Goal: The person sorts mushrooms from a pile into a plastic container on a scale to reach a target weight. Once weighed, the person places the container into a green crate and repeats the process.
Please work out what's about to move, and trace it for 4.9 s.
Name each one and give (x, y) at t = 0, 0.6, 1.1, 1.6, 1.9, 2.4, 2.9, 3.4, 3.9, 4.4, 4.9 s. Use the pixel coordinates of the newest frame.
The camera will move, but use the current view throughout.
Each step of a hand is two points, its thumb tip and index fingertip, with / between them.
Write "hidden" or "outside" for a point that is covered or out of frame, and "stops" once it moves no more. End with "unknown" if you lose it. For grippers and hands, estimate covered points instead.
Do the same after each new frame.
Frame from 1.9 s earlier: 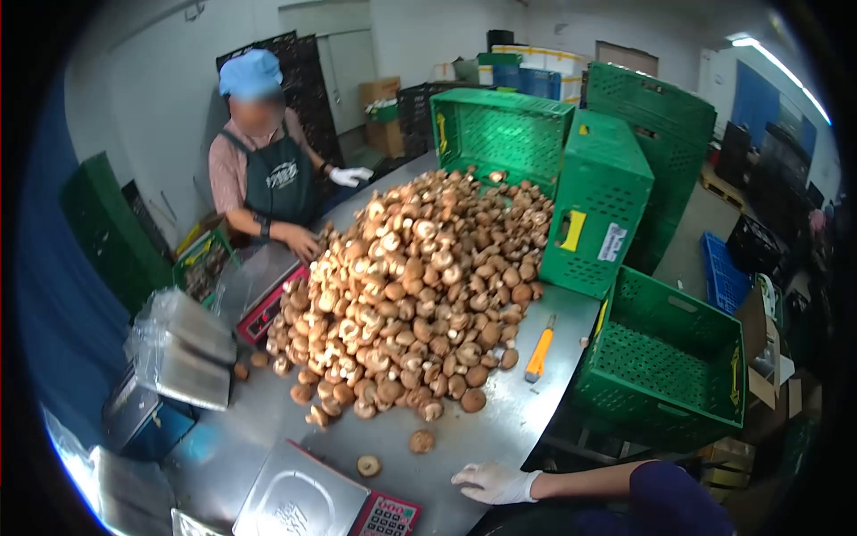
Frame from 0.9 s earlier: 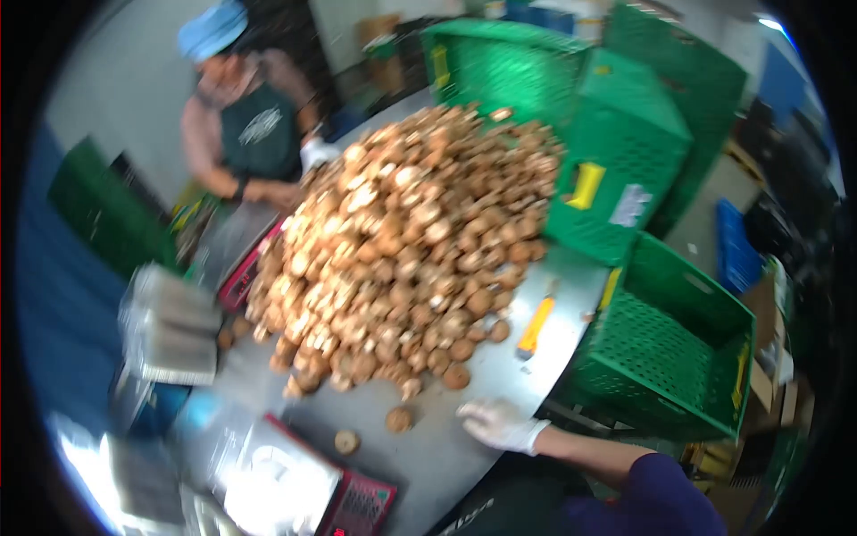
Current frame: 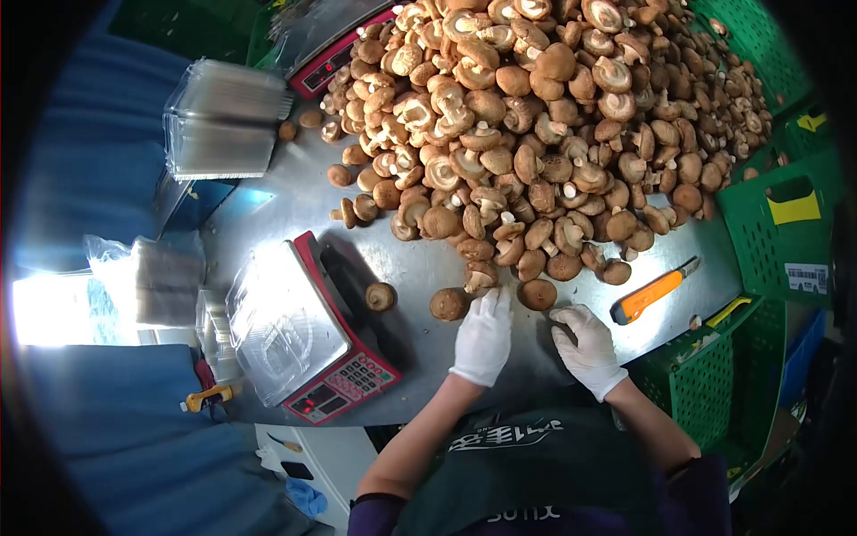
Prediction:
handful of shiitake mushrooms: hidden hidden (497, 261) (462, 289) (473, 318) (453, 333) (467, 318) (461, 296) (462, 304) (461, 309) (454, 305)
left hand: (505, 315)/(505, 294) (508, 325)/(507, 307) (486, 318)/(480, 268) (475, 330)/(422, 281) (492, 364)/(479, 324) (479, 370)/(409, 334) (496, 359)/(422, 307) (492, 334)/(449, 279) (482, 344)/(440, 277) (485, 352)/(440, 280) (486, 345)/(422, 279)
right hand: (556, 330)/(554, 316) (565, 314)/(565, 299) (486, 304)/(492, 262) (485, 338)/(487, 318) (494, 339)/(492, 311) (534, 335)/(544, 292) (506, 315)/(509, 277) (468, 298)/(466, 259) (458, 291)/(447, 250) (466, 288)/(459, 259) (463, 285)/(464, 254)

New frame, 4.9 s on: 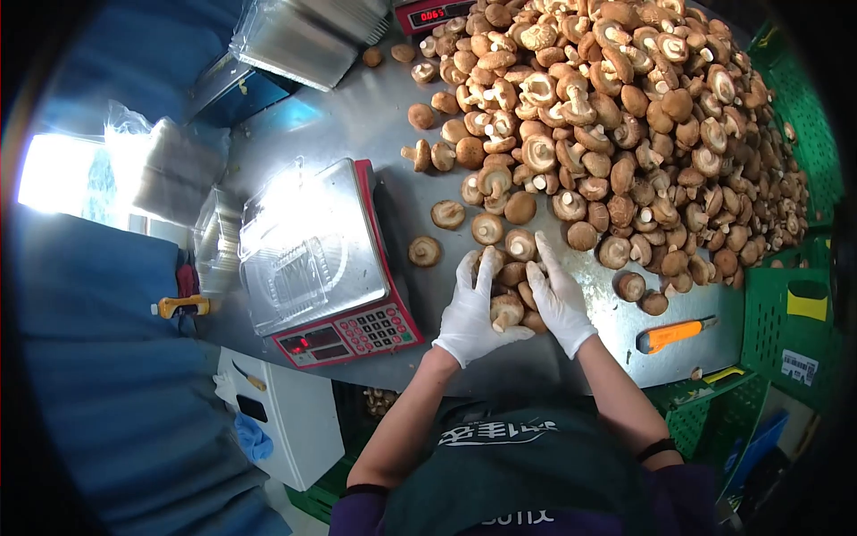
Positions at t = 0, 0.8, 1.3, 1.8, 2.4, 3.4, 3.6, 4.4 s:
handful of shiitake mushrooms: (510, 284) (406, 278) (253, 287) (255, 290) (256, 292) (260, 297) (265, 291) (272, 286)
left hand: (527, 333)/(489, 247) (424, 342)/(370, 229) (288, 324)/(226, 260) (276, 315)/(237, 254) (267, 299)/(227, 257) (215, 295)/(208, 278) (256, 280)/(243, 261) (254, 276)/(241, 261)
right hand: (530, 267)/(535, 237) (410, 286)/(430, 214) (250, 282)/(249, 256) (270, 283)/(255, 260) (274, 287)/(258, 280) (331, 275)/(324, 265) (270, 295)/(258, 262) (285, 289)/(271, 248)

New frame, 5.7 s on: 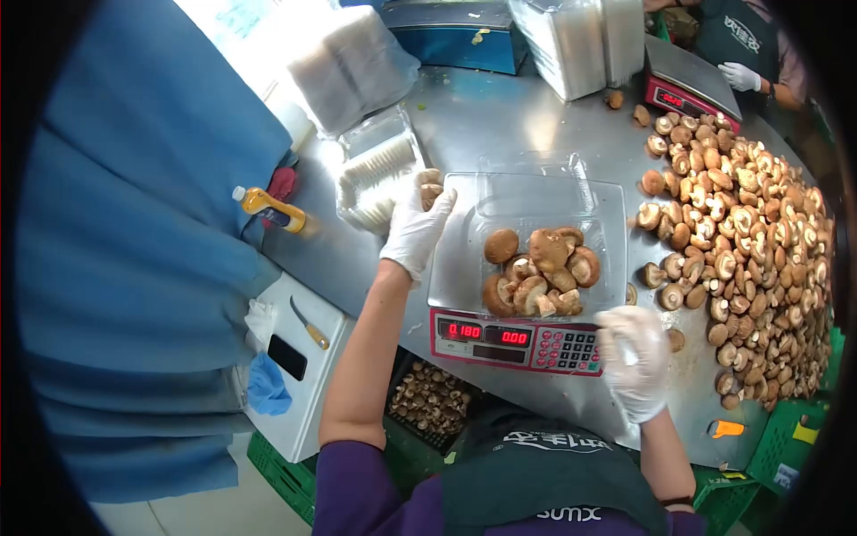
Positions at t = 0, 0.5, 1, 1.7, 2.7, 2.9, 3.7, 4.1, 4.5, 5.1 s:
clear plastic clamshell container: (538, 244) (540, 252) (540, 275) (548, 256) hidden hidden (751, 479) hidden hidden hidden
handful of shiitake mushrooms: hidden hidden hidden hidden hidden hidden (727, 309) (696, 298) (694, 305) (678, 336)
left hand: (454, 192)/(439, 175) (465, 176)/(474, 155) (488, 315)/(478, 291) (377, 196)/(374, 181) unknown
right hand: (603, 333)/(605, 318) (552, 313)/(546, 310) (603, 313)/(604, 300) (700, 222)/(692, 217) unknown

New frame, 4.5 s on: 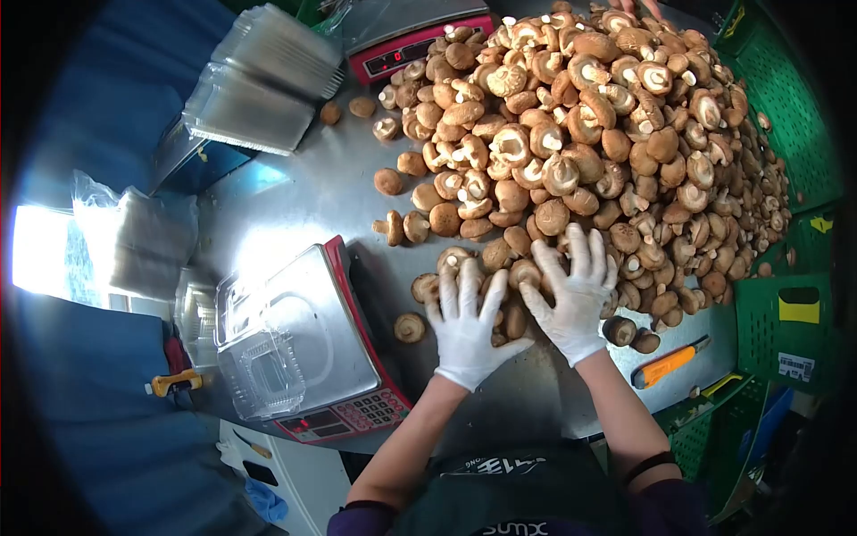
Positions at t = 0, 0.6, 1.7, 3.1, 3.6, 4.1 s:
handful of shiitake mushrooms: (502, 288) (495, 335) (509, 325) (503, 340) (489, 361) (486, 355)
left hand: (525, 344)/(500, 279) (465, 327)/(449, 297) (508, 372)/(500, 293) (521, 379)/(512, 318) (398, 467)/(378, 434) (449, 353)/(430, 316)
right hand: (534, 285)/(546, 253) (546, 370)/(549, 350) (561, 299)/(531, 285) (557, 325)/(539, 316) (598, 329)/(589, 305) (518, 334)/(515, 313)

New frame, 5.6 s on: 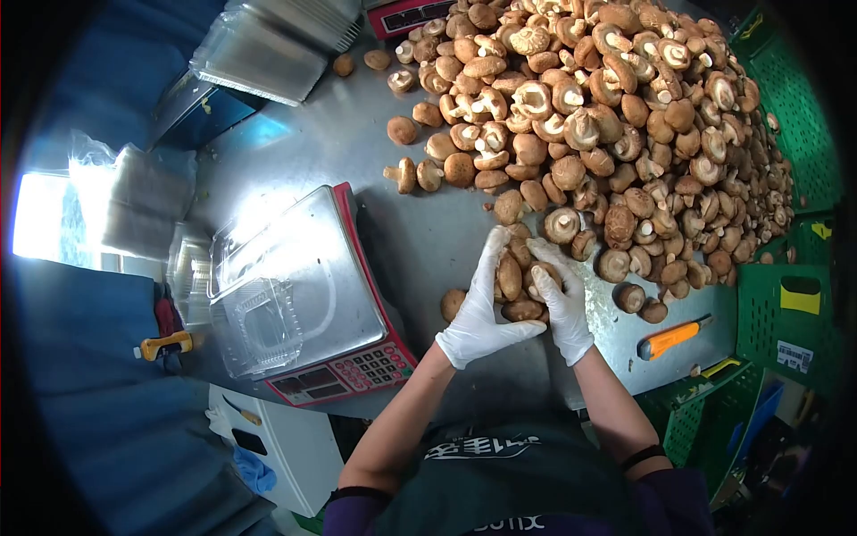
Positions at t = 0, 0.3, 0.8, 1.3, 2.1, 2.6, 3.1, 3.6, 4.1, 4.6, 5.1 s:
handful of shiitake mushrooms: (517, 277) (504, 278) (501, 290) (502, 300) (502, 281) (520, 292) (362, 301) (250, 322) (267, 327) stops
shiitake mushroom: hidden hidden hidden hidden hidden hidden hidden hidden hidden (580, 195) (572, 241)
dark wrinkled shiitake mushroom: (619, 225) (619, 225) (619, 225) (619, 225) (619, 225) (619, 225) (619, 225) (619, 225) (619, 225) (620, 221) (595, 250)
left hand: (535, 325)/(498, 231) (505, 307)/(458, 230) (487, 323)/(468, 245) (467, 328)/(475, 267) (523, 326)/(489, 257) (525, 339)/(512, 248) (403, 371)/(325, 256) (269, 353)/(216, 307) (247, 354)/(222, 331) (590, 220)/(586, 194) (567, 264)/(559, 239)
right hand: (535, 269)/(528, 250) (520, 286)/(528, 257) (519, 292)/(545, 252) (516, 293)/(542, 253) (498, 287)/(494, 253) (526, 288)/(529, 256) (385, 290)/(367, 251) (220, 324)/(230, 302) (597, 256)/(609, 243) (611, 252)/(623, 243) (604, 263)/(605, 254)

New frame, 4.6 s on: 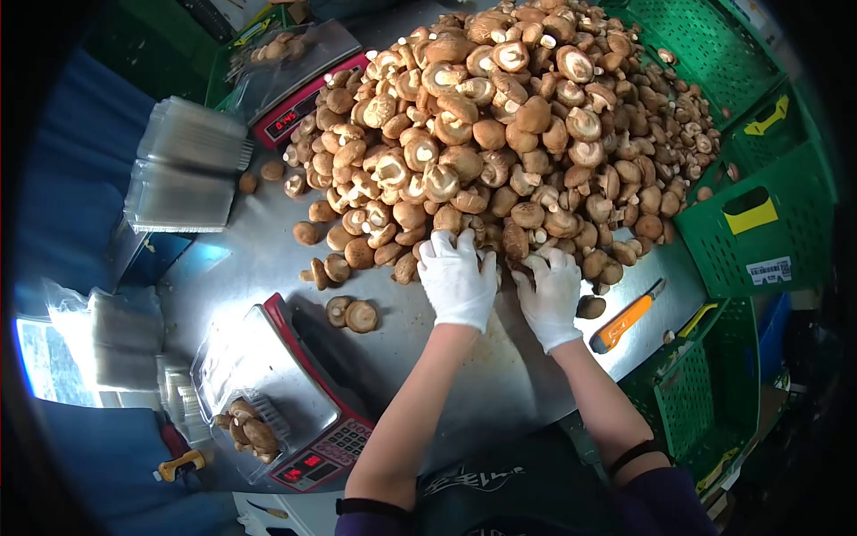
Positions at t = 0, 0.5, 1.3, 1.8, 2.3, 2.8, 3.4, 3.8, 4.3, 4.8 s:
clear plastic clamshell container: (241, 409) (241, 409) (241, 409) (241, 409) (241, 409) (240, 416) (232, 417) (232, 419) (236, 420) (230, 427)
shiitake mushroom: (462, 239) (453, 290) hidden hidden hidden hidden hidden hidden hidden hidden
dark wrinkled shiitake mushroom: (516, 243) (494, 283) hidden hidden hidden hidden hidden hidden hidden hidden
shiitake mushroom: (464, 268) (464, 268) (462, 269) (439, 295) (365, 389) (246, 463) hidden hidden hidden (245, 472)
left hand: (481, 256)/(466, 236) (455, 313)/(441, 293) (387, 524)/(369, 487) (392, 460)/(374, 431) (369, 450)/(328, 427) (254, 464)/(220, 450) (248, 448)/(212, 426) (239, 449)/(218, 428) (245, 449)/(224, 420) (165, 458)/(161, 441)
right hand: (517, 275)/(526, 262) (508, 290)/(507, 281) (466, 311)/(457, 282) (436, 319)/(426, 281) (367, 409)/(362, 364) (293, 443)/(281, 418) (257, 430)/(229, 397) (265, 445)/(237, 409) (280, 397)/(272, 356) (447, 285)/(446, 262)

